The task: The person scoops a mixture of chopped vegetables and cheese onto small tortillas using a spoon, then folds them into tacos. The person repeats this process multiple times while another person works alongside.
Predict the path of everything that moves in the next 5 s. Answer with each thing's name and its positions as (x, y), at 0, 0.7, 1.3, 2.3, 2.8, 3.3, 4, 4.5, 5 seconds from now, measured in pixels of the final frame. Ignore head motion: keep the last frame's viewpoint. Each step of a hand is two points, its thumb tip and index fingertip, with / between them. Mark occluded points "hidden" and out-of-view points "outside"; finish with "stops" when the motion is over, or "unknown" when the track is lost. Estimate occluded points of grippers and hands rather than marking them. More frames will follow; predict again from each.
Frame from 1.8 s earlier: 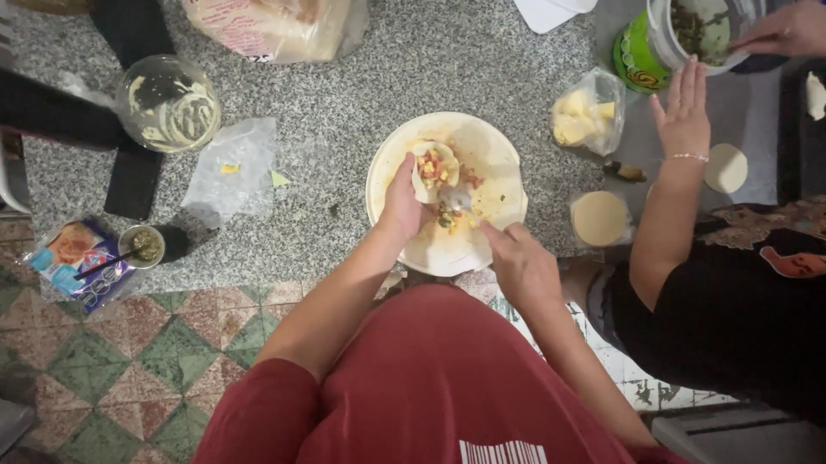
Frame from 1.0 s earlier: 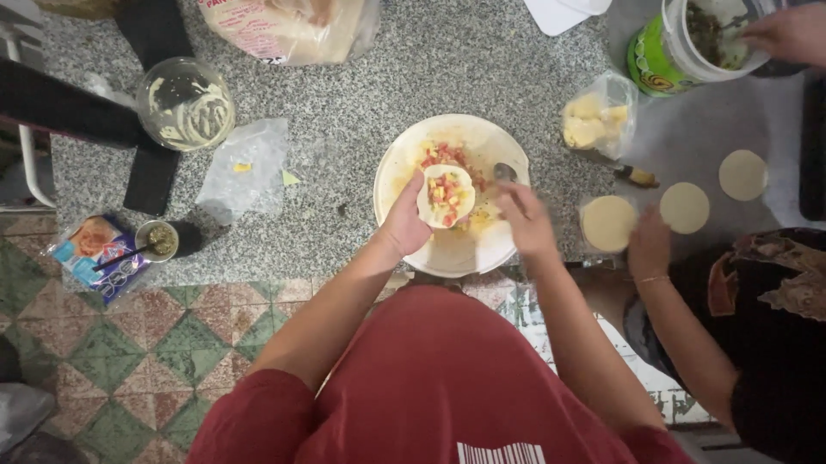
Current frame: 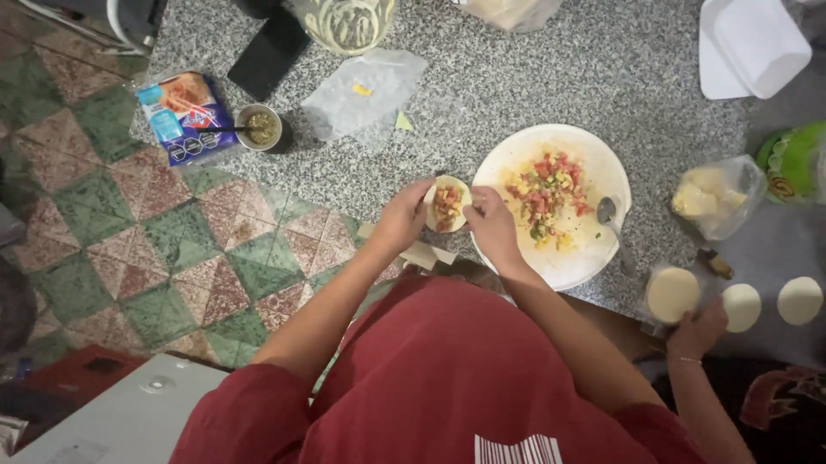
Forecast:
left hand: (426, 202)/(437, 186) (433, 206)/(431, 201) (431, 205)/(439, 193) (419, 209)/(416, 208) (410, 210)/(423, 201) (415, 205)/(422, 195) (413, 212)/(426, 208) (426, 210)/(429, 201) (428, 209)/(440, 199)
right hand: (465, 209)/(469, 196) (462, 211)/(467, 207) (463, 214)/(466, 195) (451, 200)/(453, 198) (456, 211)/(447, 199) (450, 208)/(455, 201) (463, 212)/(451, 203) (453, 214)/(459, 207) (453, 225)/(458, 217)

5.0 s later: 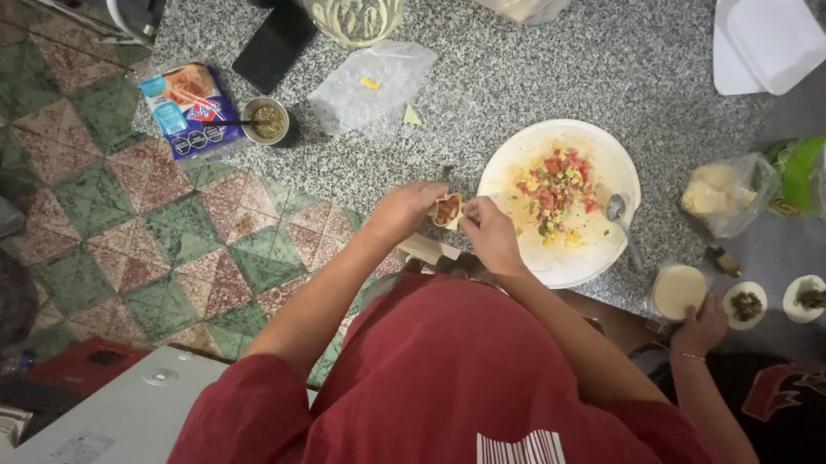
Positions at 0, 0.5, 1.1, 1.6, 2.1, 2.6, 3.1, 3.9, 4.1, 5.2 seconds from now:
small filled tortilla, pinched into a star: (447, 210) (445, 208) (442, 202) (441, 203) (441, 203) (445, 203) (456, 192) (466, 193) (496, 199) (794, 252)
left hand: (434, 204)/(447, 194) (433, 231)/(440, 219) (428, 209)/(435, 198) (431, 204)/(434, 195) (425, 205)/(425, 193) (431, 205)/(432, 198) (443, 191)/(444, 185) (451, 192)/(450, 185) (483, 197)/(483, 190) (799, 248)/(792, 247)
right hand: (460, 220)/(465, 212) (459, 200)/(450, 196) (449, 208)/(450, 200) (450, 207)/(455, 200) (456, 209)/(457, 192) (454, 208)/(460, 192) (465, 202)/(471, 189) (481, 200)/(484, 191) (512, 207)/(514, 198) (806, 261)/(807, 257)

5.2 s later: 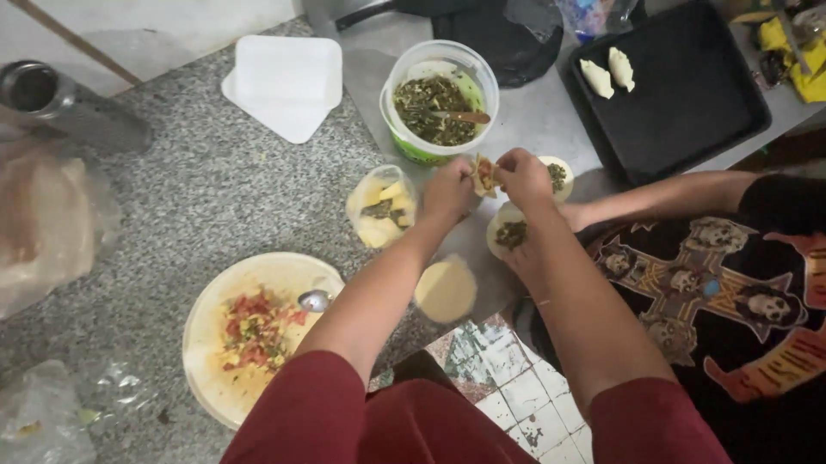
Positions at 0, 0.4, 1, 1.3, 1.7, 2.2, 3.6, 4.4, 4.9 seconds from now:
stack of small tortillas with plastic separators: (445, 290) (445, 290) (442, 287) (433, 306) (306, 435) (312, 422) (351, 407) (379, 374) (424, 293)
small round tortilla: hidden hidden hidden hidden hidden hidden (341, 410) (333, 403) (295, 433)
left hand: (472, 180)/(473, 178) (470, 185)/(469, 183) (341, 384)/(344, 375) (276, 435)/(283, 424) outside/(272, 461) (306, 461)/(307, 450) (356, 433)/(352, 431) (322, 403)/(321, 393) (300, 439)/(301, 424)
right hand: (497, 172)/(499, 165) (505, 164)/(506, 155) (440, 300)/(462, 258) (433, 313)/(452, 293) (317, 422)/(318, 391) (355, 399)/(297, 416) (375, 405)/(341, 384) (386, 389)/(383, 352) (432, 305)/(444, 281)

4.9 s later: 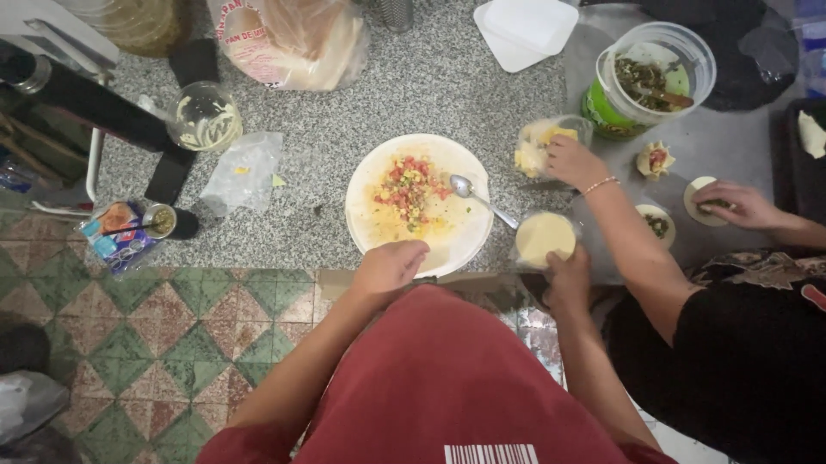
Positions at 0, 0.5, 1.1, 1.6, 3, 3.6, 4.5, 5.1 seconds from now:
metal spoon: (483, 201) (483, 201) (483, 201) (483, 201) (484, 198) (419, 216) (432, 214) (429, 204)
small round tortilla: (419, 254) (456, 264) (454, 239) (492, 238) (311, 247) (321, 240) (323, 236) (315, 218)
clear plastic separator sheet: hidden hidden (440, 252) (304, 182) (306, 161) stops
left hand: (423, 258)/(425, 252) (451, 257)/(456, 253) (427, 261)/(431, 257) (290, 193)/(289, 182) (287, 221)/(323, 223) (298, 216)/(329, 220) (301, 212)/(330, 218) (296, 189)/(321, 198)
right hand: (549, 250)/(568, 238) (482, 244)/(465, 241) (470, 237)/(469, 226) (509, 239)/(513, 229) (485, 213)/(492, 209) (422, 219)/(424, 217) (430, 215)/(433, 210) (429, 210)/(432, 204)

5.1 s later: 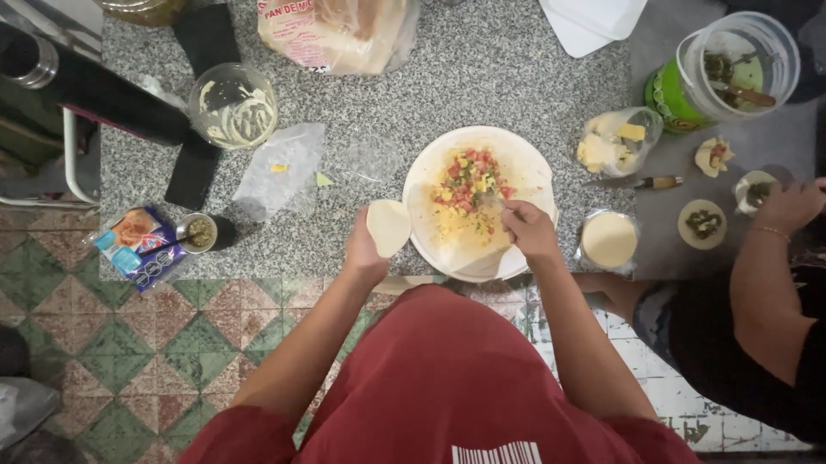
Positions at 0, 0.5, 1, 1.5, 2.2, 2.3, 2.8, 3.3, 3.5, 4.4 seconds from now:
metal spoon: (508, 209) (478, 210) (538, 202) (531, 177) (525, 216) (516, 216) (513, 210) (473, 210) (468, 211) (478, 209)
small round tortilla: (388, 227) (458, 188) (452, 187) (418, 205) (411, 212) (411, 210) (409, 210) (445, 195) (451, 190) (456, 187)
left hand: (372, 198)/(389, 203) (432, 168)/(449, 176) (424, 168)/(448, 167) (391, 179)/(416, 176) (386, 190)/(414, 186) (387, 189)/(415, 185) (389, 186)/(411, 186) (428, 165)/(443, 184) (427, 168)/(445, 180) (426, 168)/(456, 169)
right hand: (504, 213)/(503, 205) (488, 225)/(483, 205) (540, 229)/(537, 207) (534, 193)/(525, 182) (529, 229)/(523, 213) (519, 224)/(515, 210) (520, 225)/(515, 208) (482, 231)/(469, 209) (478, 239)/(466, 213) (489, 236)/(481, 212)

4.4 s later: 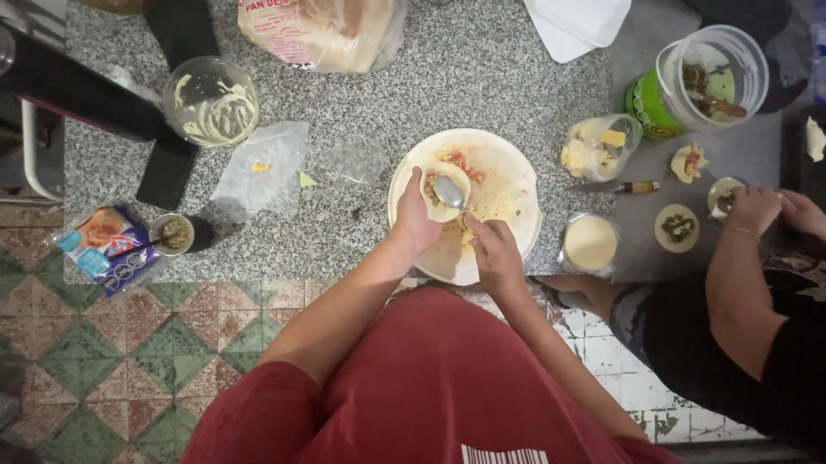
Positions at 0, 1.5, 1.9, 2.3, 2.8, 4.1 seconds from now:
metal spoon: (466, 214) (524, 226) stops
small round tortilla: (444, 191) (437, 230) (426, 257) stops
left hand: (414, 171)/(444, 173) (425, 198)/(454, 208) (419, 242)/(422, 239) (400, 262)/(416, 249) (409, 258)/(407, 257) (403, 260)/(402, 244)
right hand: (476, 240)/(469, 217) (458, 222)/(460, 216) (440, 258)/(446, 254) (446, 263)/(440, 251) (443, 260)/(443, 257) (438, 243)/(440, 234)

